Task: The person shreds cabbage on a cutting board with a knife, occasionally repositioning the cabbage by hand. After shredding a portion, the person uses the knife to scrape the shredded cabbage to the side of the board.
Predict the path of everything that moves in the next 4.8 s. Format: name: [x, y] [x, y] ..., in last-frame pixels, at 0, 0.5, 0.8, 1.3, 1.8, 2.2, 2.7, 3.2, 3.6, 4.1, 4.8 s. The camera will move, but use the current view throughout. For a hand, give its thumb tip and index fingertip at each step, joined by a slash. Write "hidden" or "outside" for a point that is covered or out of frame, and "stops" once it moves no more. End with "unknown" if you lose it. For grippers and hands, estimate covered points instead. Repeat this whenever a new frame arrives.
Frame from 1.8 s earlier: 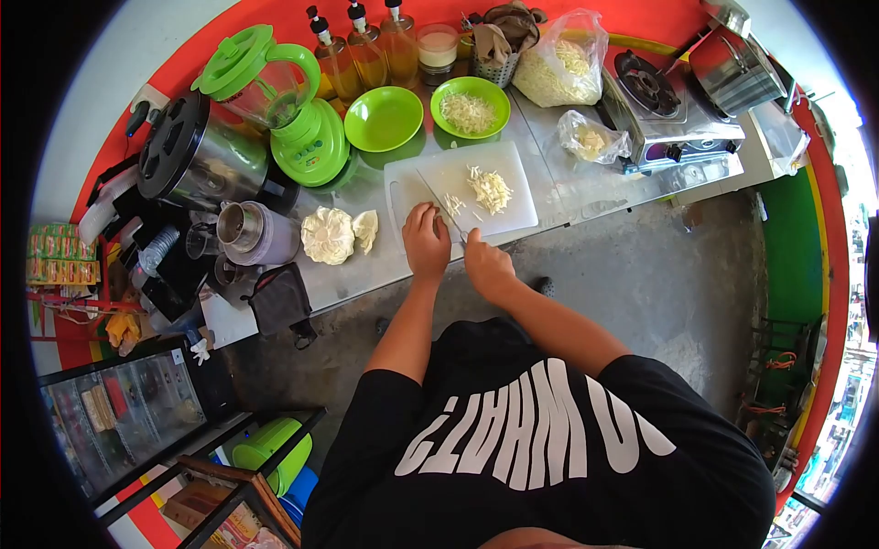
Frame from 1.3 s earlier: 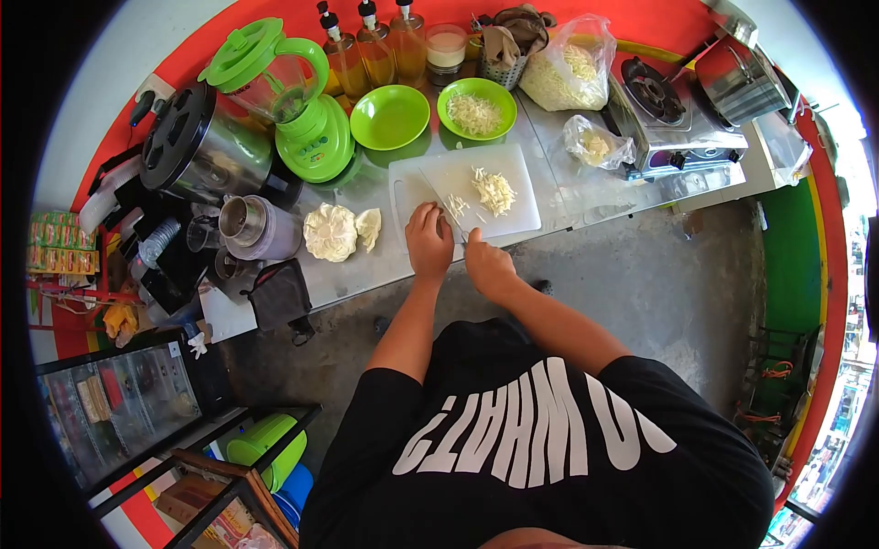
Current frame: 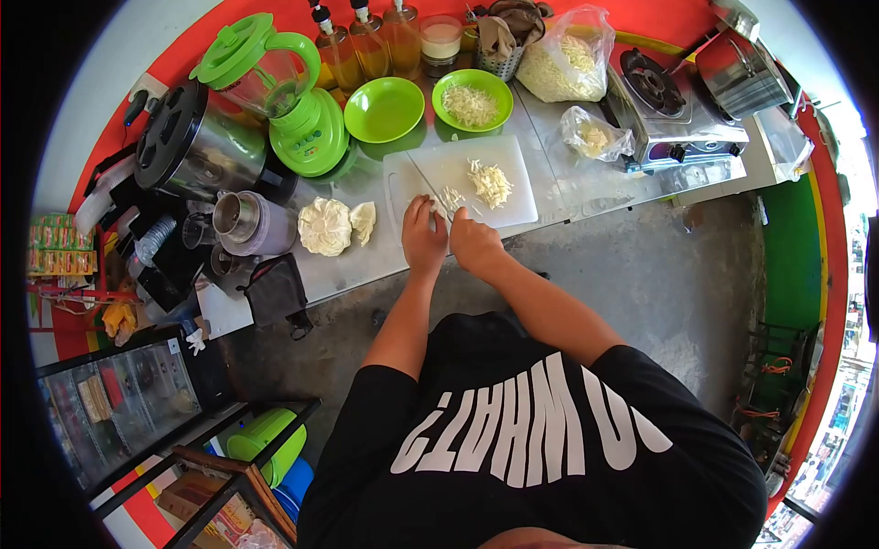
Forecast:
kitchen knife: [434, 194] [435, 195] [434, 197] [433, 196] [430, 196] [430, 198] [428, 197] [465, 193] [453, 194] [492, 195] [446, 195]
right hand: [461, 236]/[465, 224] [463, 240]/[466, 227] [463, 245]/[468, 232] [463, 244]/[467, 230] [460, 240]/[465, 229] [462, 250]/[465, 233] [460, 241]/[463, 228] [499, 240]/[501, 227] [483, 227]/[492, 216] [523, 224]/[531, 215] [479, 232]/[483, 221]

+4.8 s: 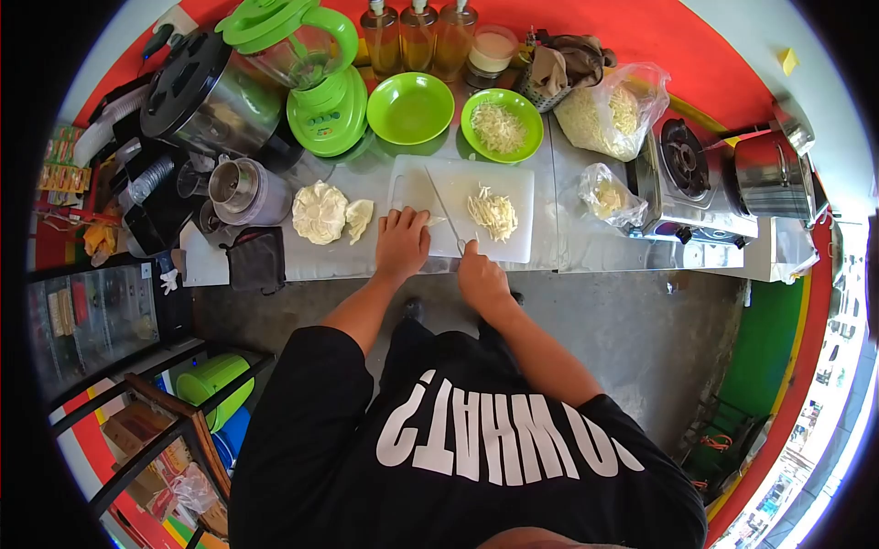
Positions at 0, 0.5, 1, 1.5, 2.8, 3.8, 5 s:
right hand: [468, 263]/[475, 253] [460, 274]/[468, 263] [457, 273]/[465, 264] [453, 272]/[462, 263] [447, 264]/[457, 252] [444, 266]/[452, 256] [443, 268]/[455, 272]

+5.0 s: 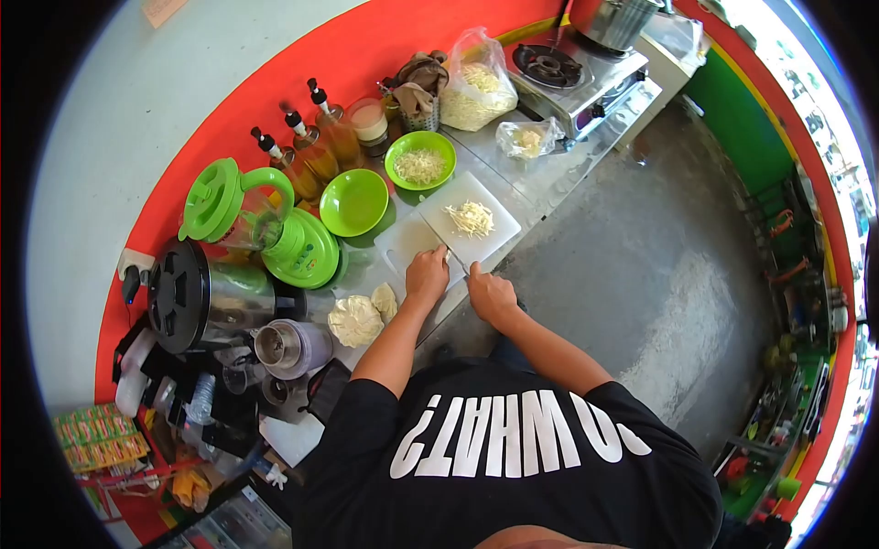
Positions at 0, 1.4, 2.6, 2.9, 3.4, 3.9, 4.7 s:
right hand: [469, 282]/[479, 277] [463, 295]/[466, 291] [461, 290]/[465, 285] [460, 293]/[463, 288] [457, 295]/[461, 288] stops

